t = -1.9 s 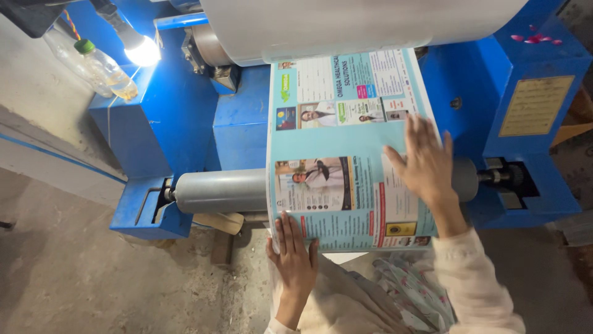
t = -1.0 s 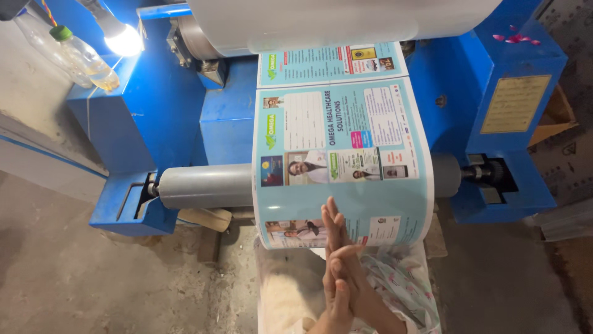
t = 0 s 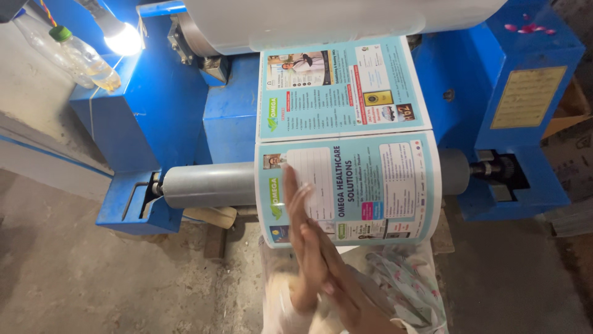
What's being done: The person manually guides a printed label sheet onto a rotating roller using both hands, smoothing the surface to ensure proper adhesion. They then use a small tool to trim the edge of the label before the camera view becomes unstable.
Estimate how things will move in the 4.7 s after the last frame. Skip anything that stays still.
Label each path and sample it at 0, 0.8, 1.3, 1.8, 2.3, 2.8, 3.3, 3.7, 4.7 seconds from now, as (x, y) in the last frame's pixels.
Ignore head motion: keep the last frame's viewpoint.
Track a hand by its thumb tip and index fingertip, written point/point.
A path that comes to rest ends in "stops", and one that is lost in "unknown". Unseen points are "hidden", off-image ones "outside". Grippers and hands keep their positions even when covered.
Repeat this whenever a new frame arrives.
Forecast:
left hand: (323, 206)/(291, 185) (361, 159)/(337, 120) (348, 219)/(343, 139) (353, 242)/(346, 178) (358, 203)/(334, 153) (353, 153)/(317, 122) (361, 200)/(321, 165) (351, 223)/(313, 184) (351, 181)/(307, 147)
right hand: (318, 257)/(331, 211) (346, 212)/(362, 182) (356, 247)/(366, 219) (366, 213)/(351, 138) (380, 221)/(352, 175) (354, 249)/(353, 211) (347, 142)/(371, 106) (340, 172)/(361, 135) (361, 144)/(390, 108)

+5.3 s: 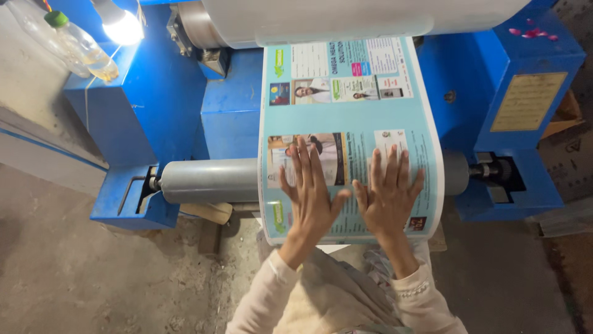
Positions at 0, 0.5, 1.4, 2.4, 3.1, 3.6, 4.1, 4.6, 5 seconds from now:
left hand: (349, 189)/(310, 152) (350, 147)/(308, 112) (348, 211)/(314, 176) (349, 184)/(306, 149) (343, 228)/(321, 195) (358, 227)/(349, 196) (322, 142)/(310, 119) (356, 166)/(358, 135) (341, 138)/(339, 116)
right hand: (356, 181)/(377, 151) (358, 221)/(374, 196) (342, 163)/(361, 132) (353, 193)/(376, 161) (344, 179)/(361, 149) (351, 221)/(361, 190) (345, 146)/(353, 119) (361, 202)/(376, 172) (343, 153)/(345, 128)

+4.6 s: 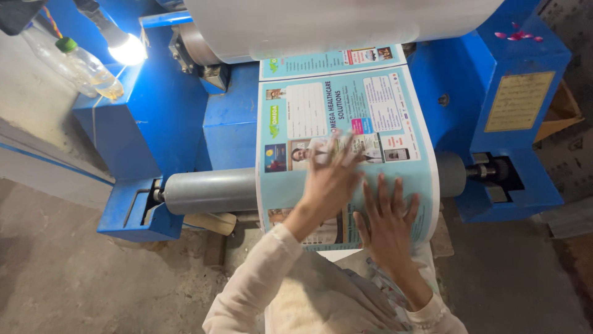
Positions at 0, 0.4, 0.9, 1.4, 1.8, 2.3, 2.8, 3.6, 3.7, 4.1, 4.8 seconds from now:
left hand: (353, 171)/(354, 141) (337, 145)/(334, 124) (285, 136)/(266, 114) (325, 138)/(320, 116) (260, 125)/(240, 110) (370, 203)/(369, 161) (329, 161)/(317, 136) (337, 140)/(323, 113) (324, 146)/(308, 120) (317, 187)/(296, 158) (390, 203)/(376, 165)
right hand: (359, 207)/(373, 177) (340, 160)/(340, 135) (392, 133)/(403, 106) (349, 134)/(349, 111) (401, 136)/(423, 107) (379, 144)/(367, 104) (336, 175)/(341, 145) (340, 239)/(348, 204) (338, 243)/(345, 207) (305, 164)/(303, 136) (385, 184)/(399, 153)

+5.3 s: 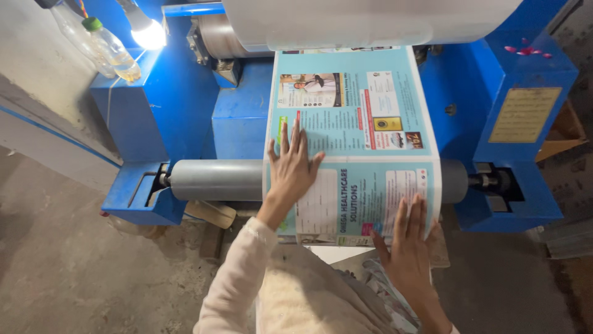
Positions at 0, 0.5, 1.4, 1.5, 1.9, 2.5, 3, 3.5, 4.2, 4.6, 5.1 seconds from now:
left hand: (325, 152)/(304, 126) (320, 195)/(297, 167) (390, 162)/(384, 131) (363, 147)/(352, 120) (316, 179)/(294, 152) (320, 224)/(295, 196) (398, 214)/(389, 174) (325, 144)/(312, 123) (320, 218)/(299, 195) (333, 245)/(307, 218) (406, 205)/(383, 156)
right hand: (373, 231)/(402, 198) (309, 148)/(320, 114) (391, 194)/(419, 166) (390, 211)/(417, 184) (365, 221)/(394, 187) (361, 132)/(379, 105) (397, 179)/(427, 146) (400, 227)/(429, 200) (303, 159)/(309, 127) (393, 148)/(418, 116) (401, 191)/(434, 162)

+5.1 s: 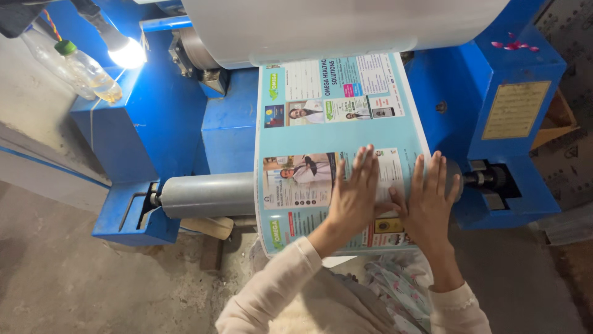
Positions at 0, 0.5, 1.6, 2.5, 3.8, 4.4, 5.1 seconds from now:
turquoise printed label sheet: (341, 156) (340, 154) (340, 157) (338, 159) (346, 181) (343, 159) (335, 157)
left hand: (397, 202)/(371, 155) (292, 170)/(269, 149) (292, 221)/(270, 199) (316, 155)/(282, 129) (326, 156)/(293, 135) (327, 169)/(296, 144) unknown
right hand: (391, 188)/(422, 157) (370, 230)/(386, 197) (331, 206)/(341, 176) (327, 219)/(337, 192) (350, 140)/(361, 122) (395, 89)/(396, 85) (471, 147)/(499, 128)

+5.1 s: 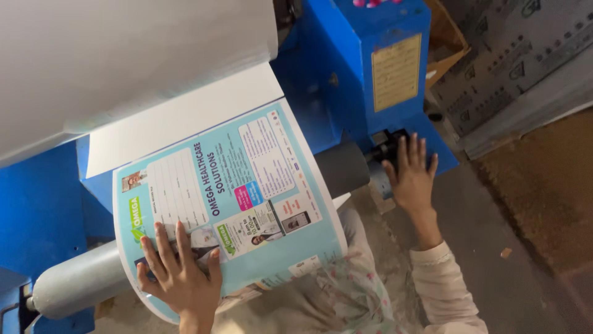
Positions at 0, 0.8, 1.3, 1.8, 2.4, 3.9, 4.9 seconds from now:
turquoise printed label sheet: (242, 224) (233, 220) (243, 209) (245, 218) (251, 230) (248, 232) (245, 235)
knife with wrapped handle: hidden hidden outside outside (367, 117) (318, 142) (337, 118)
right hand: (383, 161)/(404, 136) outside outside outside (384, 116)/(372, 116) (319, 159)/(322, 128) (343, 108)/(332, 114)

